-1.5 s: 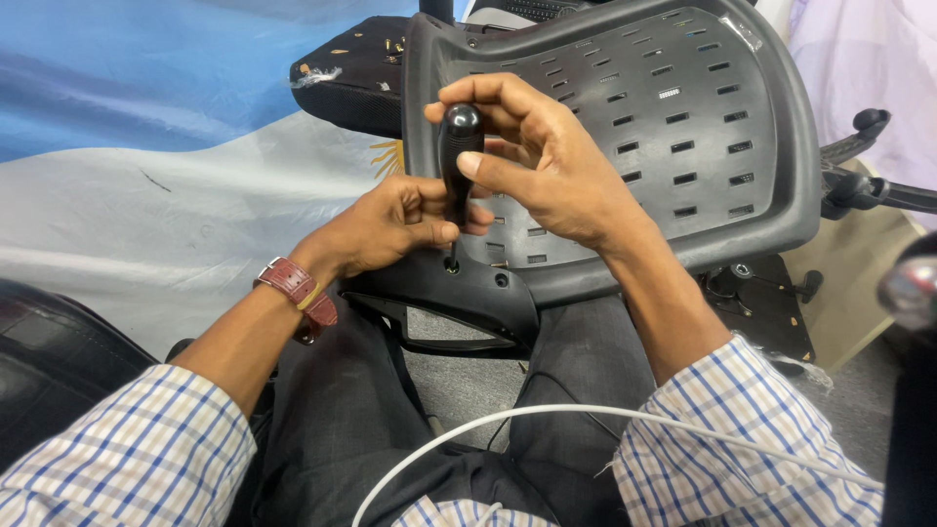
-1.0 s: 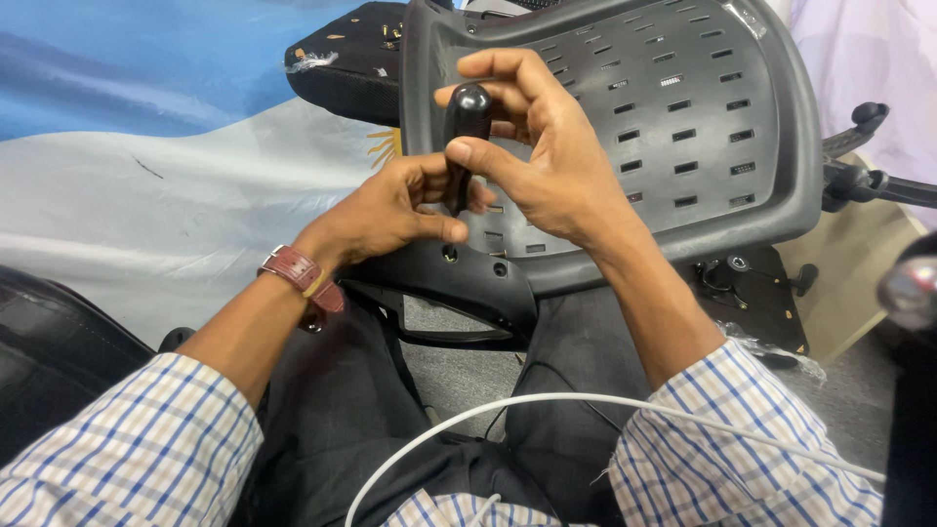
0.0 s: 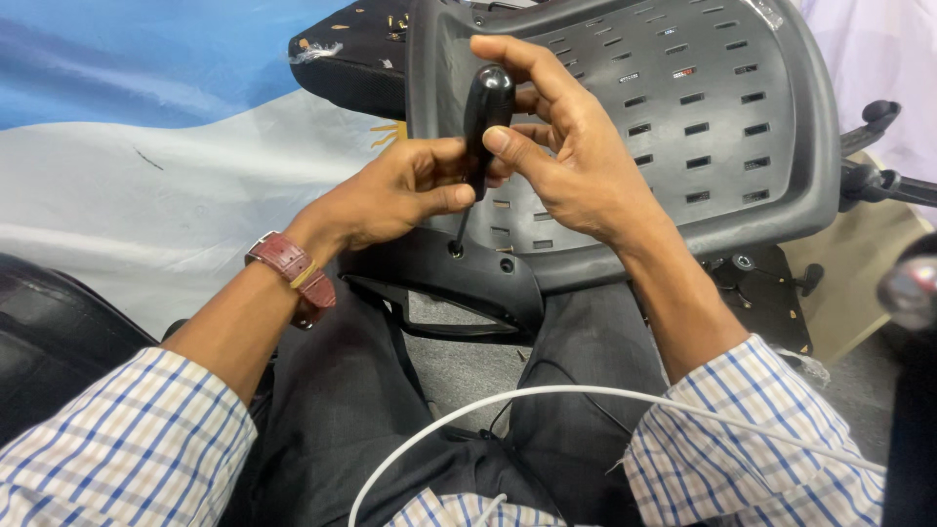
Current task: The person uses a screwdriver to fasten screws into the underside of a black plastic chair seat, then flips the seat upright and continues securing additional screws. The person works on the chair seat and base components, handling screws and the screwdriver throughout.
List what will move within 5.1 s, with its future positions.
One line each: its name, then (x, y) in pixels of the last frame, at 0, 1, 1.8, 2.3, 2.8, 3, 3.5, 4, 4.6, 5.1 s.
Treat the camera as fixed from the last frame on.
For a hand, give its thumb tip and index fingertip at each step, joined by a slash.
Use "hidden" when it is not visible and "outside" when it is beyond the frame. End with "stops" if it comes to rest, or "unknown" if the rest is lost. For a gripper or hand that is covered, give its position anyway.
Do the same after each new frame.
black-handled screwdriver: (480, 149) (462, 160) (464, 161) (479, 161) (473, 164) (474, 168) (466, 169) (472, 159) stops
left hand: (478, 201)/(505, 163) (489, 234)/(481, 170) (479, 212)/(503, 173) (467, 198)/(494, 178) (474, 220)/(496, 198) (460, 211)/(485, 191) (490, 225)/(489, 165) (514, 226)/(482, 180) (507, 226)/(511, 139) (502, 229)/(475, 172)
right hand: (483, 139)/(476, 51) (446, 169)/(446, 104) (468, 149)/(435, 92) (479, 157)/(458, 56) (447, 188)/(433, 67) (472, 170)/(459, 54) (452, 166)/(449, 106) (465, 145)/(464, 86) (471, 160)/(468, 56) (461, 155)/(461, 80)

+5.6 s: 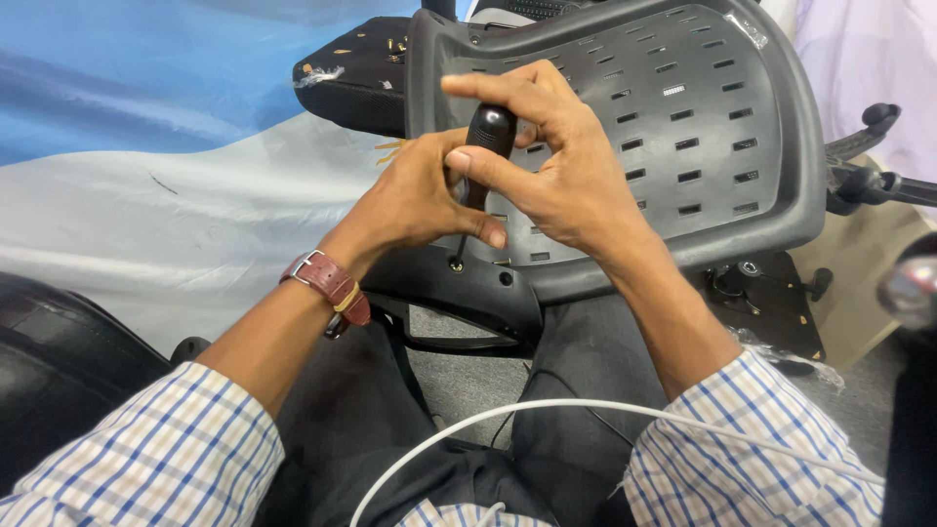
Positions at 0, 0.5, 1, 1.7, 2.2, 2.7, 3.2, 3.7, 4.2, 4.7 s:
black-handled screwdriver: (480, 176) (460, 176) (464, 181) (480, 171) (502, 178) (549, 182) (565, 281) (558, 284) (547, 286) (478, 259)
left hand: (496, 238)/(474, 184) (492, 247)/(484, 177) (505, 246)/(483, 205) (454, 317)/(465, 232) (429, 332)/(455, 268) (418, 327)/(448, 266) (423, 317)/(448, 253) (420, 315)/(435, 271) (415, 311)/(436, 265) (405, 305)/(423, 264)
right hand: (468, 168)/(463, 98) (456, 174)/(447, 107) (463, 157)/(450, 106) (490, 134)/(475, 85) (514, 133)/(503, 84) (588, 112)/(584, 72) (484, 255)/(477, 243) (468, 291)/(476, 280) (462, 289)/(461, 281) (455, 307)/(462, 277)

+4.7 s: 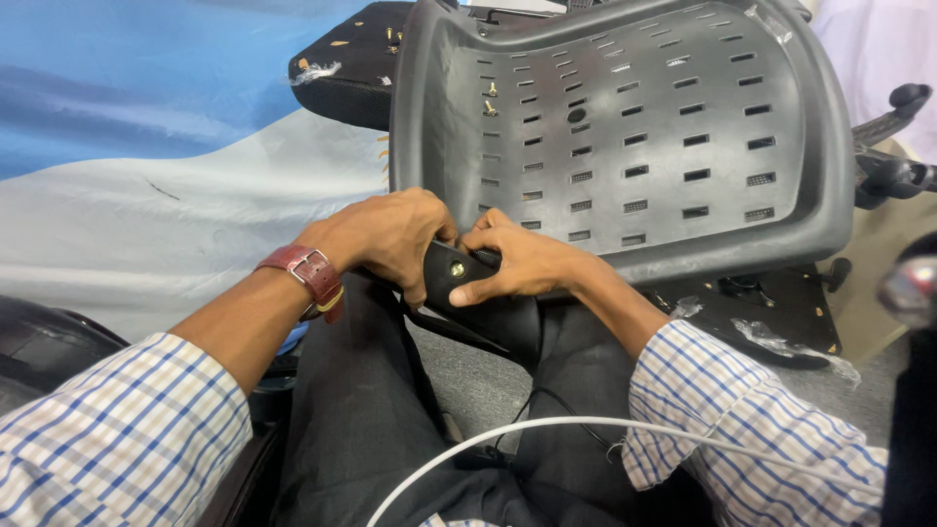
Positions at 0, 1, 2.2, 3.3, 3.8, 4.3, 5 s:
black-handled screwdriver: (483, 255) (466, 242) (466, 232) (504, 225) (489, 224) (474, 229) (475, 231)
black slotted plastic chair shell: (619, 136) (619, 136) (619, 136) (619, 136) (619, 136) (562, 144) (556, 157)
black plastic armrest: (451, 293) (449, 297) (433, 287) (427, 300) (410, 318) (386, 312) (363, 278)
brass screw: (457, 269) (450, 275) (435, 261) (472, 244) (450, 244) (424, 236) (424, 236)
left hand: (409, 304)/(427, 262) (420, 306)/(427, 263) (427, 274)/(429, 254) (413, 287)/(410, 266) (392, 305)/(404, 278) (377, 295)/(390, 268) (347, 264)/(339, 233)
right hand: (461, 304)/(468, 273) (465, 290)/(462, 275) (444, 272)/(443, 253) (483, 249)/(476, 232) (471, 248)/(461, 229) (459, 281)/(438, 219) (464, 282)/(439, 226)

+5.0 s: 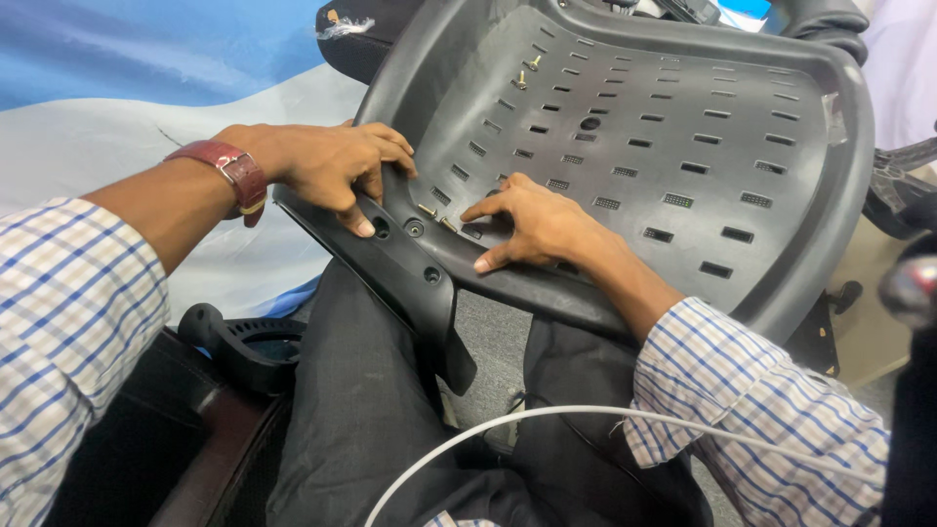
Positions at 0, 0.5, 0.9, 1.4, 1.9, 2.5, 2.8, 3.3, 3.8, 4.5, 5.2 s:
black-handled screwdriver: (501, 224) (476, 225) (448, 224) (422, 273) (400, 265) (413, 243) (418, 220) (427, 208) (416, 179) (459, 183) (491, 230)
black slotted plastic chair shell: (618, 158) (608, 156) (599, 161) (583, 157) (581, 163) (598, 166) (613, 168) (613, 156) (625, 131) (641, 142) (631, 151)
black plastic armrest: (384, 261) (366, 254) (359, 241) (342, 225) (336, 222) (342, 200) (354, 191) (345, 175) (341, 163) (379, 189) (395, 248)
left hand: (368, 245)/(363, 212) (344, 235)/(357, 204) (336, 223)/(351, 193) (324, 201)/(344, 174) (320, 197)/(337, 168) (362, 79)/(346, 96) (389, 45)/(374, 61) (381, 45)/(397, 24) (371, 23)/(370, 21) outside/(399, 38) (426, 1)/(403, 47)
right hand: (484, 275)/(465, 215) (452, 259)/(444, 226) (427, 264)/(416, 222) (358, 230)/(368, 205) (345, 213)/(361, 192) (347, 191)/(363, 170) (348, 169)/(361, 146) (347, 158)/(364, 133) (336, 136)/(343, 119) (391, 175)/(406, 165) (400, 232)/(403, 213)

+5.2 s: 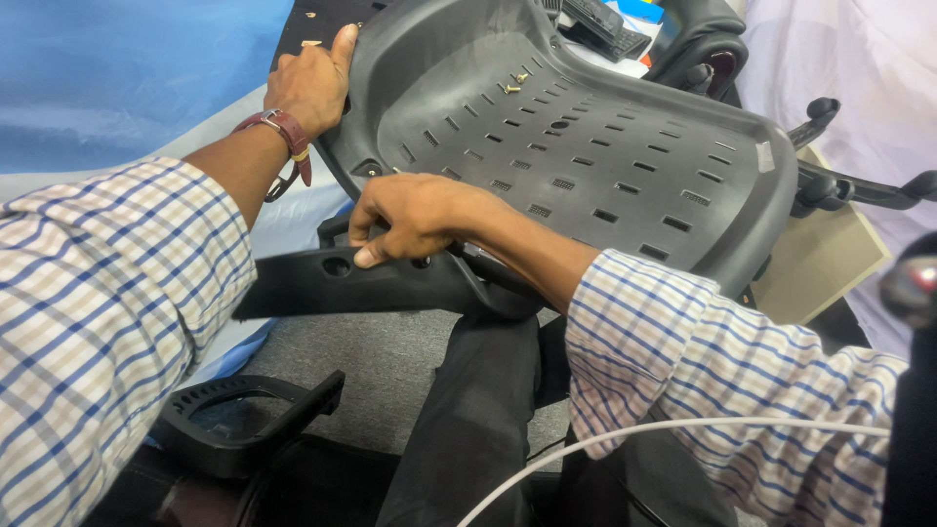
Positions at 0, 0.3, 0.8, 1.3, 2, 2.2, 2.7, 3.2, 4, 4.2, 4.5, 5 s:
black-handled screwdriver: (457, 249) (455, 271) (410, 250) (385, 239) (330, 315) (326, 320) (308, 332) (301, 342) (268, 373) (268, 387) (243, 434) (241, 432)
black slotted plastic chair shell: (574, 154) (570, 151) (567, 151) (568, 144) (533, 161) (527, 166) (502, 175) (504, 194) (464, 228) stops
black plastic armrest: (359, 284) (346, 316) (290, 257) (292, 225) (242, 271) (242, 270) (198, 290) (159, 351) (6, 478) (5, 499) (27, 517) outside
left hand: (350, 28)/(330, 78) (346, 30)/(334, 79) (346, 24)/(329, 80) (347, 14)/(322, 60) (310, 28)/(308, 71) (298, 40)/(288, 95) (253, 46)/(243, 98) (233, 97)/(200, 82) (96, 319)/outside (102, 353)/outside (134, 383)/(11, 412) (141, 372)/(81, 393)
right hand: (362, 266)/(361, 246) (356, 303)/(351, 281) (308, 235)/(319, 223) (294, 216)/(309, 198) (240, 267)/(254, 254) (237, 261)/(253, 257) (228, 265)/(247, 259) (231, 275)/(253, 273) (173, 356)/(189, 335) (184, 375)/(191, 350) (181, 417)/(163, 384) (160, 399)/(159, 379)

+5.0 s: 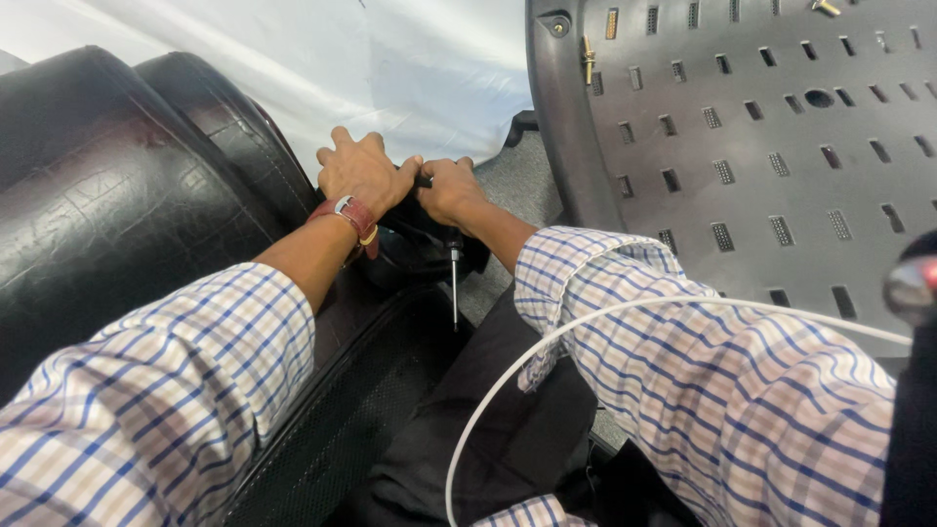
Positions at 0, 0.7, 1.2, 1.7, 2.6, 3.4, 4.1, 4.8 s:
black-handled screwdriver: (454, 252) (450, 207) (621, 81) (701, 111) (693, 86) (606, 54) (602, 55) (627, 62)
black slotted plastic chair shell: (791, 146) (791, 146) (791, 146) (825, 179) (834, 173) (873, 170) (878, 177) (864, 168)
black plastic armrest: (403, 220) (461, 187) stops
brass screw: (589, 70) (589, 70) (589, 70) (589, 70) (589, 70) (589, 70) (627, 99) (636, 125)
brass screw: (827, 7) (827, 7) (827, 7) hidden hidden (693, 60) hidden hidden
left hand: (421, 164)/(377, 160) (442, 130)/(434, 128) (619, 55)/(601, 78) (717, 131)/(684, 114) (695, 123)/(671, 123) (616, 100)/(608, 92) (605, 102)/(602, 94) (629, 92)/(616, 98)
right hand: (417, 194)/(419, 179) (441, 131)/(445, 115) (625, 35)/(674, 3) (763, 31)/(795, 32) (826, 45)/(839, 18) (655, 85)/(663, 73) (631, 103)/(635, 82) (643, 118)/(656, 110)

